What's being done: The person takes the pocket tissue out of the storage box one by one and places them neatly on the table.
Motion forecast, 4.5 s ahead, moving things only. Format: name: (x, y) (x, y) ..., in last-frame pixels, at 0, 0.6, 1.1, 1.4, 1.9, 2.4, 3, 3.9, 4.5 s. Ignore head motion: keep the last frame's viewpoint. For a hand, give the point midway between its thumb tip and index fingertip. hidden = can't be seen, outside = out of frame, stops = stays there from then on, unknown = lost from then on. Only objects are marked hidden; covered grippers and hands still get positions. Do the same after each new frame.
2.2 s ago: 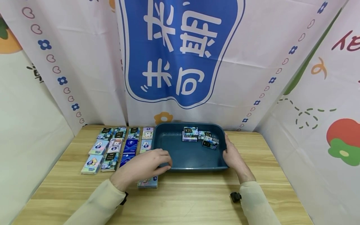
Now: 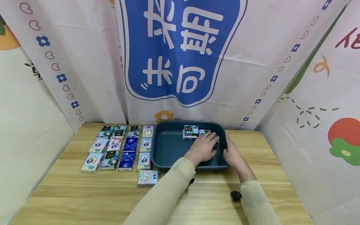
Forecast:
black and teal floral tissue pack: hidden (212, 143) (208, 147) (203, 151) (196, 150) (187, 146) (170, 146) (143, 156) (130, 170)
left hand: (212, 144) (207, 141) (203, 145) (199, 148) (193, 146) (183, 143) (165, 143) (139, 152) (127, 165)

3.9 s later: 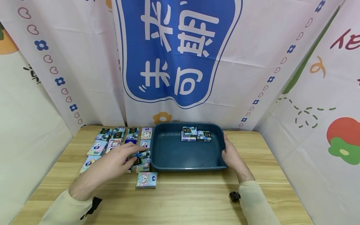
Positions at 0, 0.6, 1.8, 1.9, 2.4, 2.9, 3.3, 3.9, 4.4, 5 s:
black and teal floral tissue pack: (141, 157) (128, 172) (125, 180) stops
left hand: (138, 154) (126, 167) (125, 176) (126, 177) (141, 166) (158, 158) (169, 151) (182, 142) (190, 138) (190, 135)

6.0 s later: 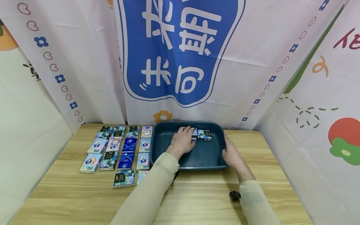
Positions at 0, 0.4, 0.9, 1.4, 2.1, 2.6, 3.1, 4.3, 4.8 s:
black and teal floral tissue pack: (192, 131) (192, 133) (190, 134) (187, 137) (181, 140) (170, 142) (155, 145) (118, 160) (103, 170)
left hand: (189, 135) (188, 136) (187, 138) (185, 140) (176, 142) (164, 143) (151, 146) (114, 161) (97, 174)

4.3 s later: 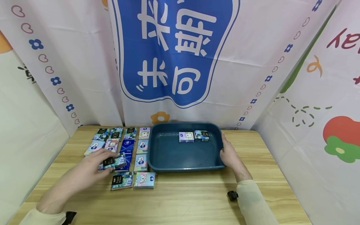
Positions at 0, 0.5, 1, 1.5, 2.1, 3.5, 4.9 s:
black and teal floral tissue pack: (115, 162) (99, 172) (98, 181) stops
left hand: (111, 163) (95, 176) (93, 184) (94, 183) (116, 171) (157, 153) (187, 143)

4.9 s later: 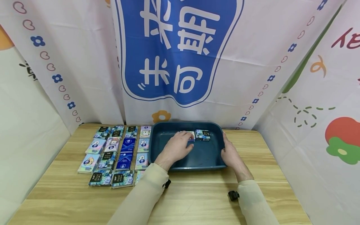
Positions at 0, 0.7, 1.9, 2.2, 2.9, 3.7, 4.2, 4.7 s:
lavender cartoon tissue pack: (189, 136) (189, 136) (189, 138) (189, 139) (190, 145) (182, 152) (173, 151) (162, 149)
left hand: (188, 142) (188, 141) (188, 141) (188, 142) (187, 147) (178, 154) (169, 153) (158, 151)

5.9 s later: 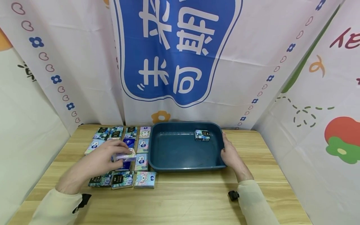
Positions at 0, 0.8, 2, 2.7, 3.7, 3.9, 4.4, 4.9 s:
lavender cartoon tissue pack: (125, 156) (93, 166) (76, 179) stops
left hand: (123, 159) (93, 170) (74, 181) (89, 169) (131, 151) (139, 148) (157, 146) (174, 145)

